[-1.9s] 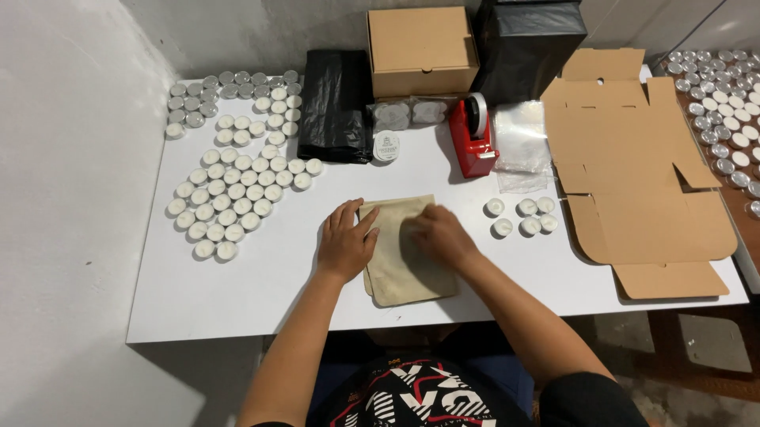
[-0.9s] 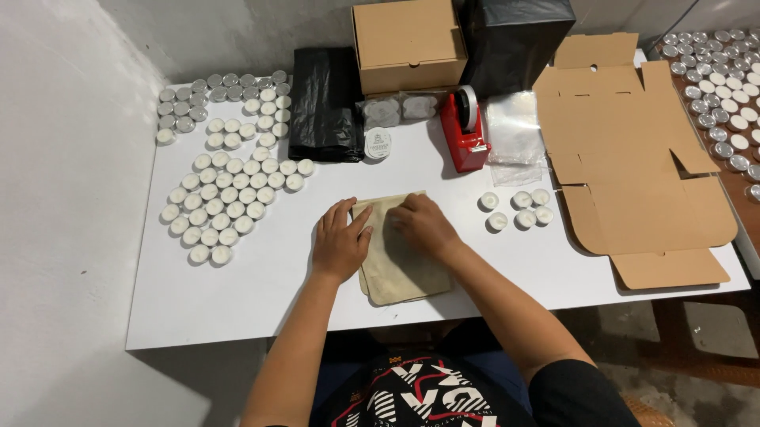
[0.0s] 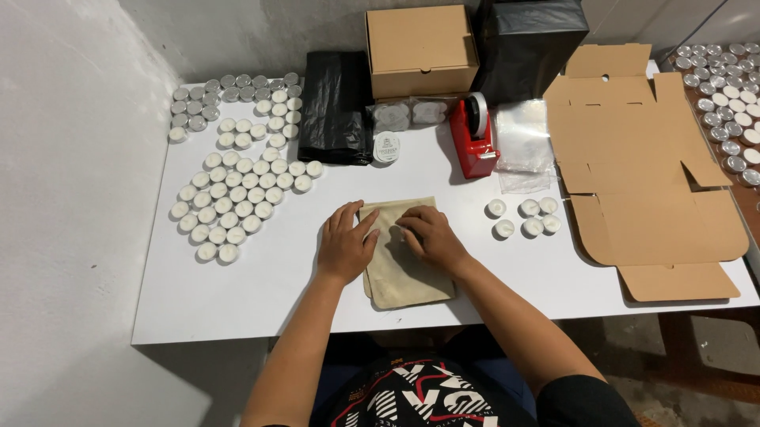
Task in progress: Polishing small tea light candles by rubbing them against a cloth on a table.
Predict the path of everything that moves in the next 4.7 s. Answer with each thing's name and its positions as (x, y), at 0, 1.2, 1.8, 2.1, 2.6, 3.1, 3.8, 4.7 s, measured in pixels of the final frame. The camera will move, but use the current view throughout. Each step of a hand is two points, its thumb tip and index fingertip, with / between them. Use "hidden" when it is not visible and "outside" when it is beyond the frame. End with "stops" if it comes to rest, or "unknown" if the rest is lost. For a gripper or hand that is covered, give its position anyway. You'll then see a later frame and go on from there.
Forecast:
right hand: (403, 230)/(400, 223) (401, 245)/(399, 235) (398, 249)/(399, 235) (400, 235)/(398, 225) (406, 230)/(401, 218) (399, 239)/(397, 230) (406, 233)/(404, 224) (398, 239)/(396, 218)

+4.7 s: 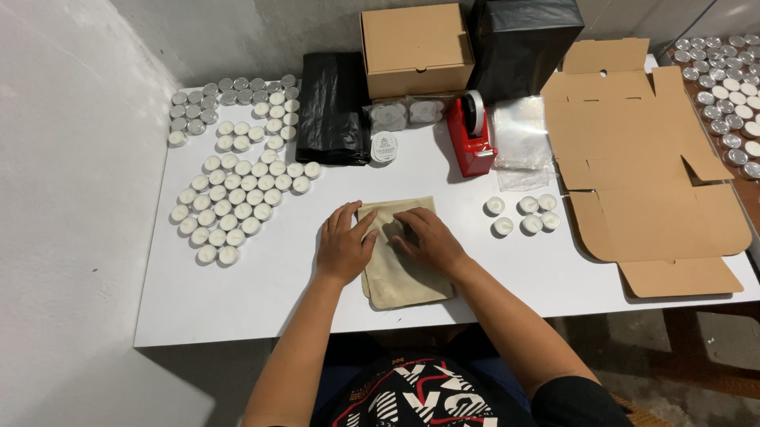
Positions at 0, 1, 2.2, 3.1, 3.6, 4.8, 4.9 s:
right hand: (397, 238)/(394, 218) (397, 233)/(395, 215) (401, 229)/(395, 221) (401, 231)/(401, 215) (401, 231)/(406, 214) (407, 219)/(403, 209) (405, 226)/(405, 205)

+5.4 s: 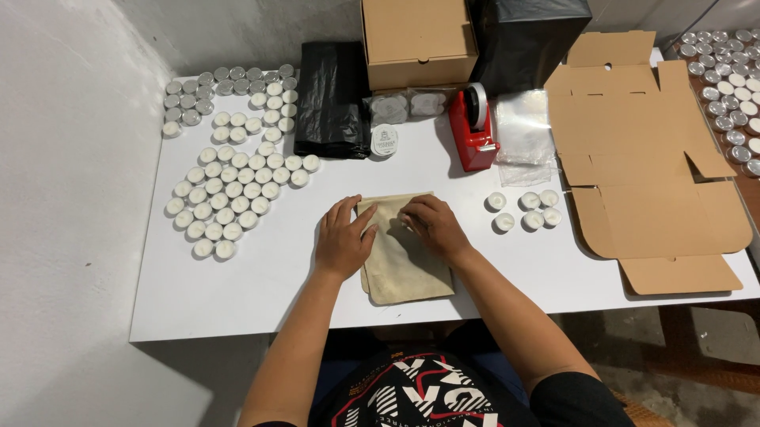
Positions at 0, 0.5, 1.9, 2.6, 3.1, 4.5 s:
white tea light candle in metal cup: (407, 219) (404, 224) (404, 220) (403, 226) (405, 219) (442, 221)
right hand: (405, 216)/(401, 208) (397, 232)/(399, 216) (400, 228)/(398, 208) (394, 233)/(400, 221) (399, 226)/(401, 209) (438, 227)/(443, 214)

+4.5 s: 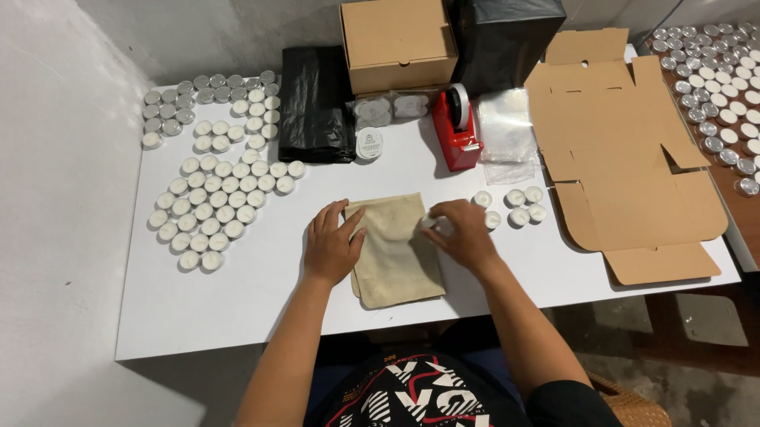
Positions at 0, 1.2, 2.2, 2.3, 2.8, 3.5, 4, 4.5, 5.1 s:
white tea light candle in metal cup: (430, 223) (461, 200) stops
white tea light candle in metal cup: (285, 185) hidden (335, 225) (369, 241) (377, 243) (393, 259) (395, 257) (394, 255) (391, 235)
left hand: (362, 230)/(362, 213) (315, 199)/(304, 182) (341, 226)/(337, 213) (380, 247)/(378, 230) (387, 282)/(365, 227) (398, 285)/(364, 227) (399, 284)/(363, 225) (396, 282)/(367, 226) (355, 228)/(357, 213)
right hand: (427, 230)/(431, 217) (391, 262)/(392, 233) (390, 260)/(391, 232) (391, 261)/(391, 231) (377, 254)/(375, 237) (395, 270)/(394, 250) (394, 266)/(394, 245) (392, 264)/(392, 244) (389, 242)/(388, 224)

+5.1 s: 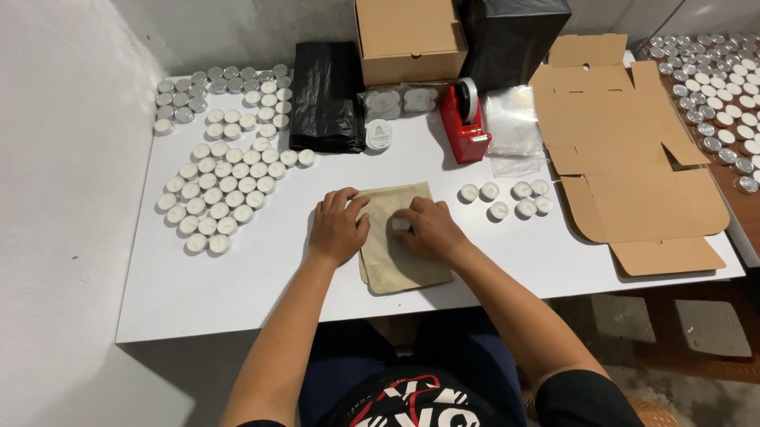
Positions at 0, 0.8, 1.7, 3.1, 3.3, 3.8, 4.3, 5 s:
white tea light candle in metal cup: (401, 223) (395, 224) (390, 223) (406, 219) (403, 218) (405, 231) (401, 218) (392, 245)
left hand: (365, 216)/(367, 203) (365, 217)/(366, 202) (364, 221)/(362, 207) (373, 203)/(365, 185) (370, 202)/(363, 187) (368, 198)/(366, 194) stops
right hand: (398, 233)/(397, 215) (392, 232)/(387, 218) (392, 231)/(383, 217) (406, 226)/(397, 211) (403, 224)/(396, 211) (401, 234)/(395, 224) (399, 222)/(392, 211) (392, 253)/(382, 242)

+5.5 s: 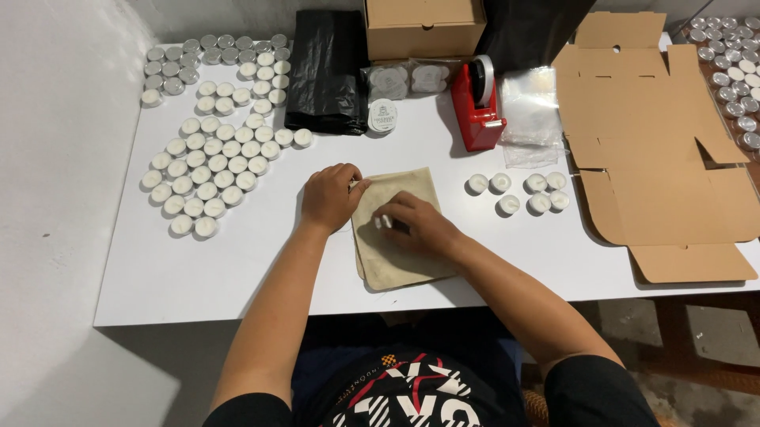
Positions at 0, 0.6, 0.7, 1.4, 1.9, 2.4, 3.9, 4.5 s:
white tea light candle in metal cup: (385, 222) (391, 208) (391, 212) (390, 215) (393, 224) (390, 220) (388, 217) (481, 203)
right hand: (386, 233)/(377, 214) (388, 212)/(385, 196) (392, 209)/(388, 204) (389, 213)/(387, 208) (391, 216)/(388, 212) (388, 228)/(387, 212) (387, 228)/(386, 208) (482, 212)/(483, 206)

